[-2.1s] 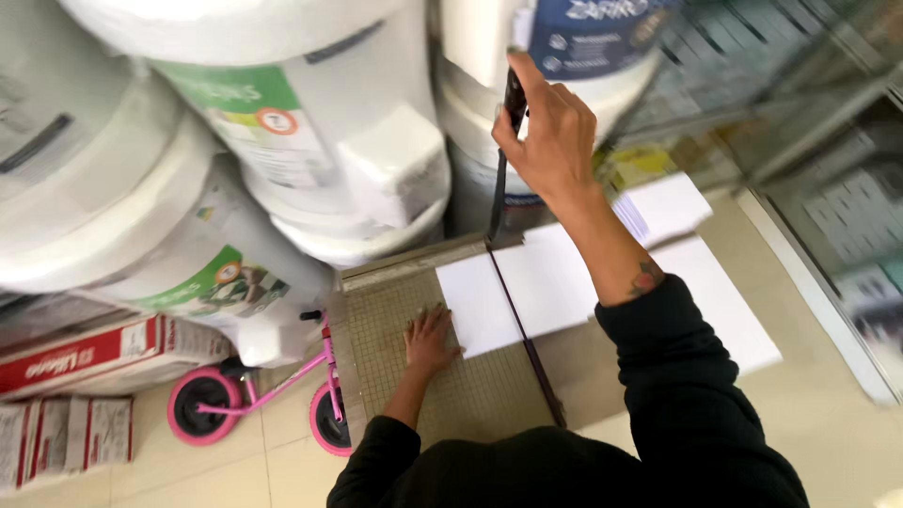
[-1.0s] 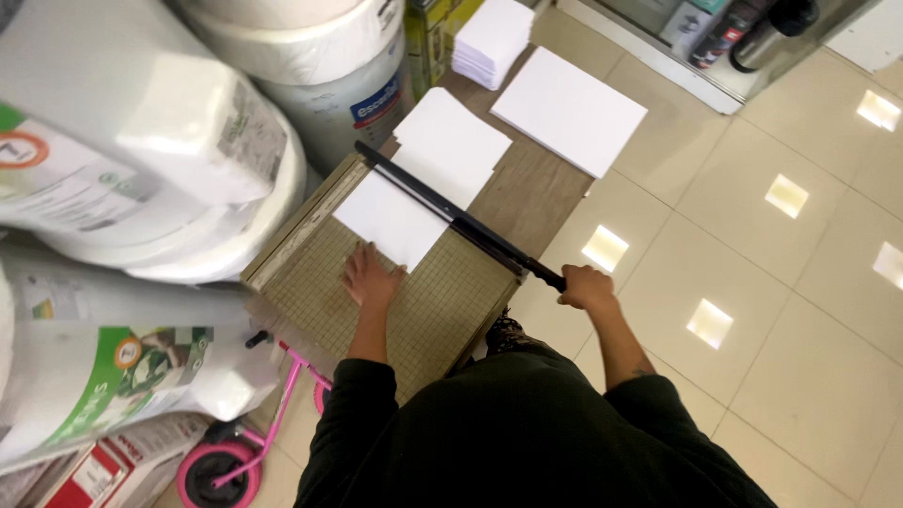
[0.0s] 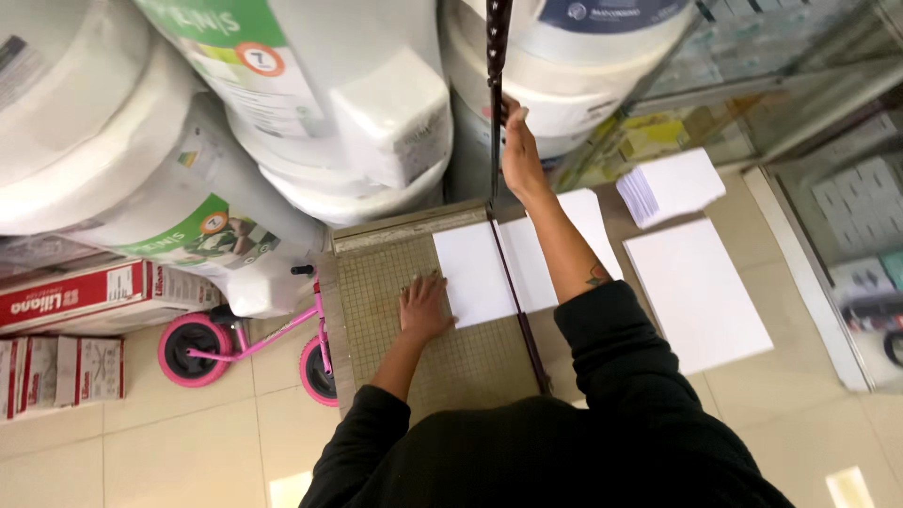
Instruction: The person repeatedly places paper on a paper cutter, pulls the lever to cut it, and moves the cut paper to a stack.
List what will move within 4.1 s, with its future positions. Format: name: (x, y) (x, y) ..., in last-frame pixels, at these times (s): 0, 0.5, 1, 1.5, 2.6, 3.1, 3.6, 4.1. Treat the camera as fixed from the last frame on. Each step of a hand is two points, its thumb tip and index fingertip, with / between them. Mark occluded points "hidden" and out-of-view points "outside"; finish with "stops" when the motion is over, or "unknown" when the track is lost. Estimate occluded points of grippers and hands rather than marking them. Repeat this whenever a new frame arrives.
black paper cutter lever: (495, 99) (477, 96) (426, 115) stops
white paper sheet: (497, 268) (497, 268) (490, 287) (535, 255) (552, 233) stops
left hand: (456, 320)/(443, 277) (459, 319)/(448, 279) (489, 324)/(476, 282) (541, 295)/(526, 255) (551, 248)/(539, 228) (496, 266)/(499, 275) (502, 273)/(503, 275) (504, 276)/(502, 274)
right hand: (524, 111)/(492, 91) (517, 102)/(496, 105) (521, 273)/(535, 248) (573, 238)/(574, 224) (616, 246)/(626, 234) (697, 333)/(729, 363) (701, 331)/(722, 353) (703, 335)/(729, 352)

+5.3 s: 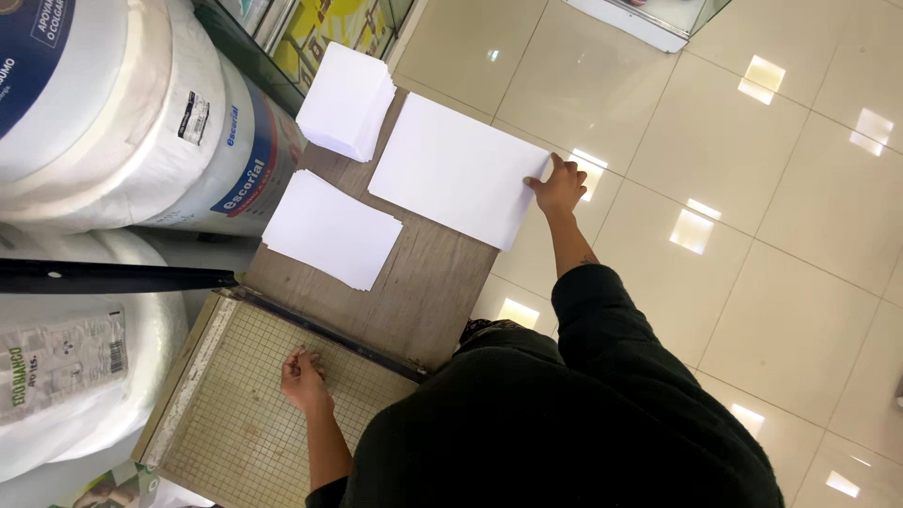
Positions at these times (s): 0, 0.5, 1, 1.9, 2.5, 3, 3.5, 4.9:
black paper cutter lever: (106, 278) (106, 278) (106, 278) (106, 278) (106, 278) (106, 278) (106, 278) outside
white paper sheet: (460, 169) (458, 171) (489, 176) (317, 374) (301, 397) (316, 309) (302, 312) (296, 319)
left hand: (304, 353)/(302, 347) (305, 357)/(302, 351) (307, 369)/(304, 361) outside/(274, 504) outside/(288, 505) (263, 482)/(250, 477) (295, 431)/(257, 414) (286, 431)/(248, 414)
right hand: (529, 181)/(553, 155) (530, 180)/(548, 162) (580, 173)/(584, 167) (325, 308)/(322, 300) (324, 344)/(328, 325) (342, 288)/(336, 272) (333, 273)/(328, 258) outside

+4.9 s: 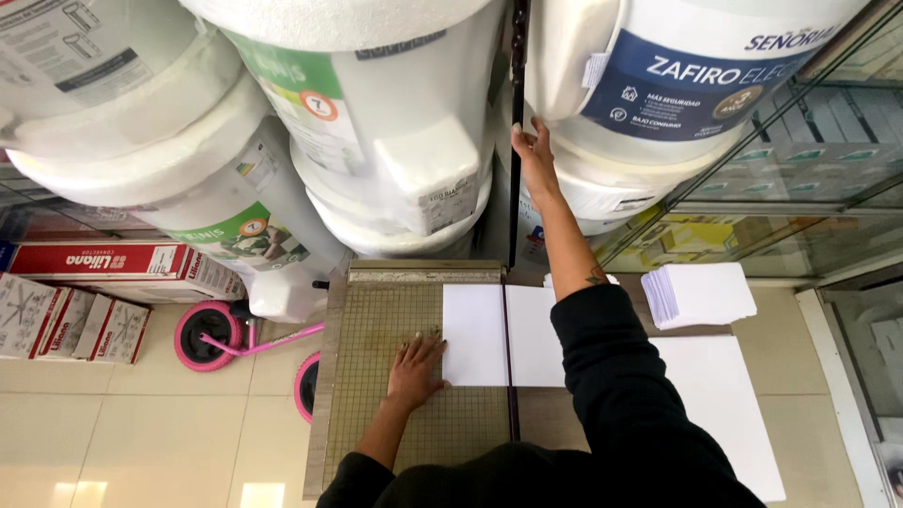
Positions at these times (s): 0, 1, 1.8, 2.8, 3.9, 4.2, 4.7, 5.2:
black paper cutter lever: (516, 127) (498, 398) (522, 415) (495, 258) (527, 186) stops
white paper sheet: (508, 334) (508, 334) (508, 334) (508, 334) (495, 340) (511, 348) (552, 340) (573, 332)
thin stack of white half sheets: (581, 286) (581, 286) (581, 286) (581, 286) (581, 286) (581, 286) (581, 286) (591, 323)
left hand: (444, 384)/(445, 344) (447, 391)/(445, 351) (447, 398)/(446, 354) (444, 391)/(443, 348) (455, 387)/(453, 345) (492, 403)/(488, 358) (583, 383)/(553, 339) (578, 345)/(545, 322)
right hand: (514, 121)/(536, 118) (511, 438)/(544, 403) outside (512, 264)/(513, 206) (554, 285)/(561, 281) (532, 368)/(549, 355) (593, 354)/(624, 340) (607, 345)/(632, 331)

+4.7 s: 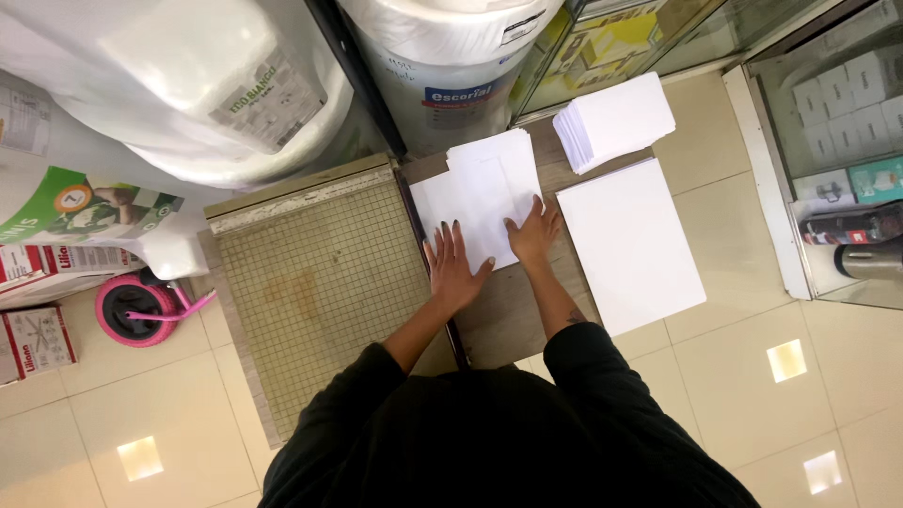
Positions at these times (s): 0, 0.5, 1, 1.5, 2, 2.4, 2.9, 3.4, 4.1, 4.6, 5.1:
white paper sheet: (466, 217) (486, 201) (490, 196) (497, 200) (486, 197) (491, 192) (501, 196) (503, 196) (483, 185) (483, 185) hidden
left hand: (495, 260)/(457, 222) (487, 219)/(448, 204) (470, 182)/(445, 159) (486, 166)/(476, 136) (453, 221)/(431, 212) (430, 160)/(424, 165) (487, 134)/(483, 138) (485, 138)/(479, 134) (420, 168)/(434, 182) (428, 192)/(429, 205) (493, 270)/(498, 269)
right hand: (507, 221)/(536, 196) (519, 207)/(543, 183) (523, 254)/(531, 197) (536, 236)/(531, 202) (521, 147)/(524, 156) (544, 149)/(541, 158) (559, 231)/(533, 231) (545, 228)/(537, 235) (520, 131)/(526, 158) (544, 198)/(551, 191) (630, 305)/(677, 331)

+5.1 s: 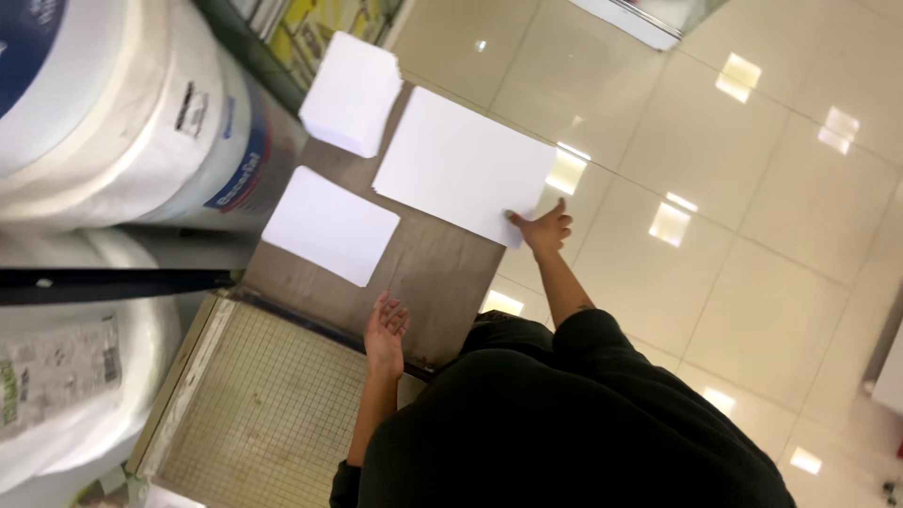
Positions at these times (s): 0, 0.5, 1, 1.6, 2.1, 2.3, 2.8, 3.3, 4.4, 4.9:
white paper sheet: (464, 165) (471, 174) (471, 174) (441, 194) (307, 356) (299, 417) (255, 451) (265, 384) (292, 327) (296, 315)
left hand: (376, 303)/(386, 293) (382, 318)/(387, 310) (381, 337)/(384, 326) (344, 396)/(351, 377) outside outside outside outside/(252, 473) (273, 432)/(247, 424) (302, 421)/(263, 412)
right hand: (508, 215)/(561, 199) (530, 226)/(552, 216) (531, 222)/(539, 226) (505, 250)/(502, 246) (384, 359)/(380, 353) (362, 401)/(360, 387) (385, 368)/(390, 355) (388, 323)/(389, 323) (359, 283)/(364, 279) (360, 277)/(365, 272)

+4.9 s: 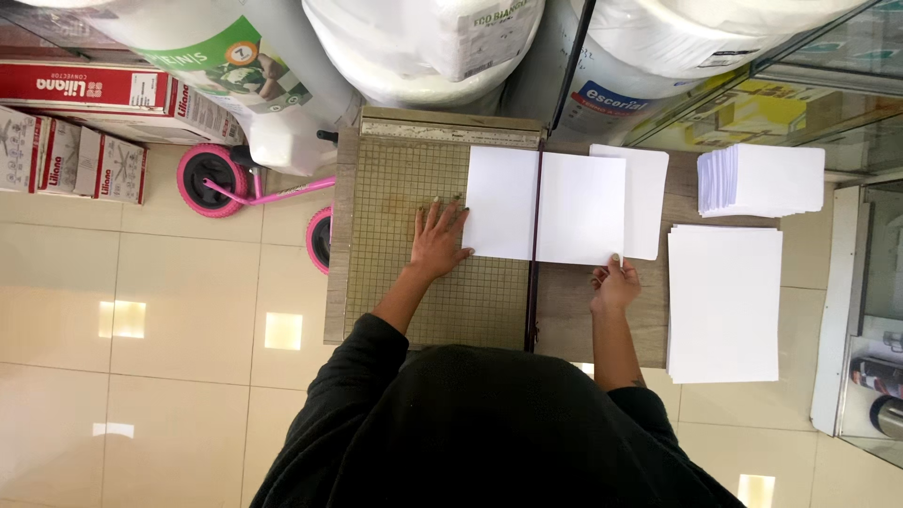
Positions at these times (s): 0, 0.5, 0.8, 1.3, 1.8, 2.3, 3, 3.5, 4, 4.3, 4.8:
black paper cutter lever: (573, 65) (573, 65) (573, 65) (573, 65) (573, 65) (573, 65) (622, 98) (614, 101) (563, 281) (544, 278) (545, 285)
right hand: (615, 254)/(616, 255) (618, 256)/(620, 257) (624, 252)/(632, 258) (634, 254)/(640, 258) (643, 200)/(648, 193) outside (678, 168)/(634, 100) (643, 30)/(626, 43) (564, 416)/(589, 417) (528, 440)/(539, 440) (535, 439)/(549, 433)

